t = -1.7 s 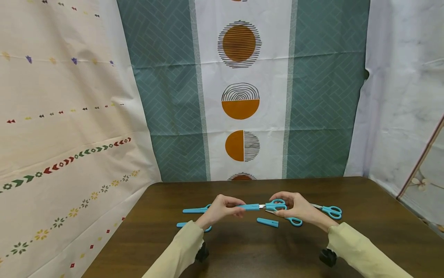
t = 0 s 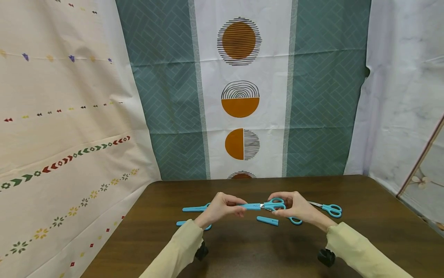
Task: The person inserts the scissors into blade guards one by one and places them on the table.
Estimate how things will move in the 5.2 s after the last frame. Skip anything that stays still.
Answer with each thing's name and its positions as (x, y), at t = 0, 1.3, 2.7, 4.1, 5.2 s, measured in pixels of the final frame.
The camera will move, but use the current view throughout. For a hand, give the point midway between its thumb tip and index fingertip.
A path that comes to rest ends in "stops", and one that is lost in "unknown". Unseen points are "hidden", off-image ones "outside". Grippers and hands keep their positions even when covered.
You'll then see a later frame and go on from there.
light blue scissors: (267, 205) (263, 205) (253, 202) (247, 202) (242, 204)
light blue blade guard: (250, 206) (250, 206) (241, 204) (235, 203) (231, 205)
left hand: (244, 209) (244, 207) (235, 206) (229, 205) (226, 206)
right hand: (270, 207) (266, 209) (256, 205) (247, 203) (243, 207)

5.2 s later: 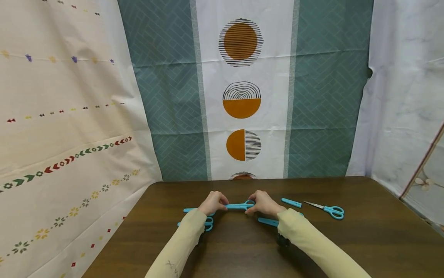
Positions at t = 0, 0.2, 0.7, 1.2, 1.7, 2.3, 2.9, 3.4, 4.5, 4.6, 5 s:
left hand: (227, 208) (227, 209) (226, 210) (226, 210) (225, 209) (231, 205) (245, 206) (255, 209) (271, 219) stops
right hand: (244, 208) (245, 208) (244, 209) (244, 210) (243, 206) (248, 202) (255, 202) (265, 202) (292, 213) (293, 214) (294, 217)

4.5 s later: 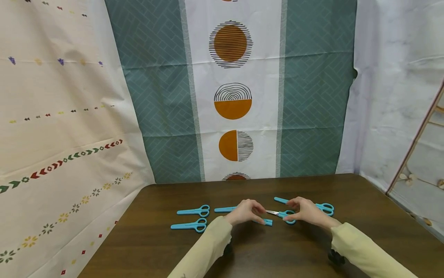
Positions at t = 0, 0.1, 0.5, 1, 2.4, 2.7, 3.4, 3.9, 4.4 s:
light blue scissors: (280, 214) (280, 214) (279, 214) hidden (277, 211) (278, 210) (279, 201) (277, 200) (271, 199)
light blue blade guard: (266, 222) (266, 222) (264, 221) (263, 221) (264, 219) (263, 217) (260, 212) (252, 207) (245, 204)
left hand: (264, 218) (264, 219) (264, 221) (262, 222) (262, 221) (262, 219) (261, 214) (253, 208) (247, 205)

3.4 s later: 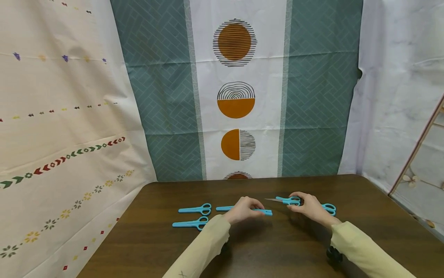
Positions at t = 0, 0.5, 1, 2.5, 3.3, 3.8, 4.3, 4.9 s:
light blue scissors: (284, 201) (281, 199) (276, 197) (272, 196) (273, 197) (273, 197) (270, 198) (268, 199)
light blue blade guard: (262, 212) (254, 206) (247, 203) (239, 201) stops
left hand: (263, 214) (255, 208) (249, 204) (241, 202) (238, 202) (237, 201) (237, 202) (240, 203)
right hand: (287, 202) (284, 200) (279, 198) (276, 198) (277, 199) (276, 200) (275, 201) (273, 202)

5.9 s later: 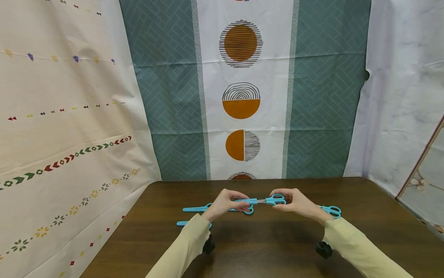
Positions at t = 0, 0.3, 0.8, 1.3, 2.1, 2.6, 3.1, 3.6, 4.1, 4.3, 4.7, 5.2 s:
light blue scissors: (268, 201) (265, 200) (264, 199) (265, 200) (263, 200) (262, 202) (261, 204) (260, 203) (257, 202) (255, 202) (252, 205) (248, 209)
light blue blade guard: (246, 201) (247, 201) (245, 200) (246, 200) (246, 200) (246, 202) (245, 203) (245, 203) (242, 203) (240, 203) (239, 205) (236, 209)
left hand: (247, 204) (248, 204) (246, 203) (247, 203) (247, 204) (248, 205) (248, 206) (247, 205) (242, 205) (240, 206) (237, 207) (235, 211)
right hand: (271, 202) (269, 202) (267, 201) (267, 201) (266, 202) (264, 203) (262, 206) (263, 203) (260, 203) (257, 203) (255, 204) (251, 210)

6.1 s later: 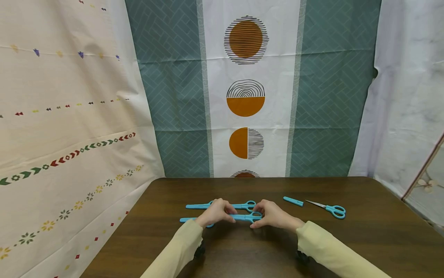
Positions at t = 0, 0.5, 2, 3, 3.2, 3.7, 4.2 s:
left hand: (235, 219) (232, 222) (232, 224) (239, 217) (243, 217) (256, 212) (272, 208)
right hand: (250, 219) (247, 222) (246, 225) (258, 216) (262, 215) (274, 211) (291, 206)

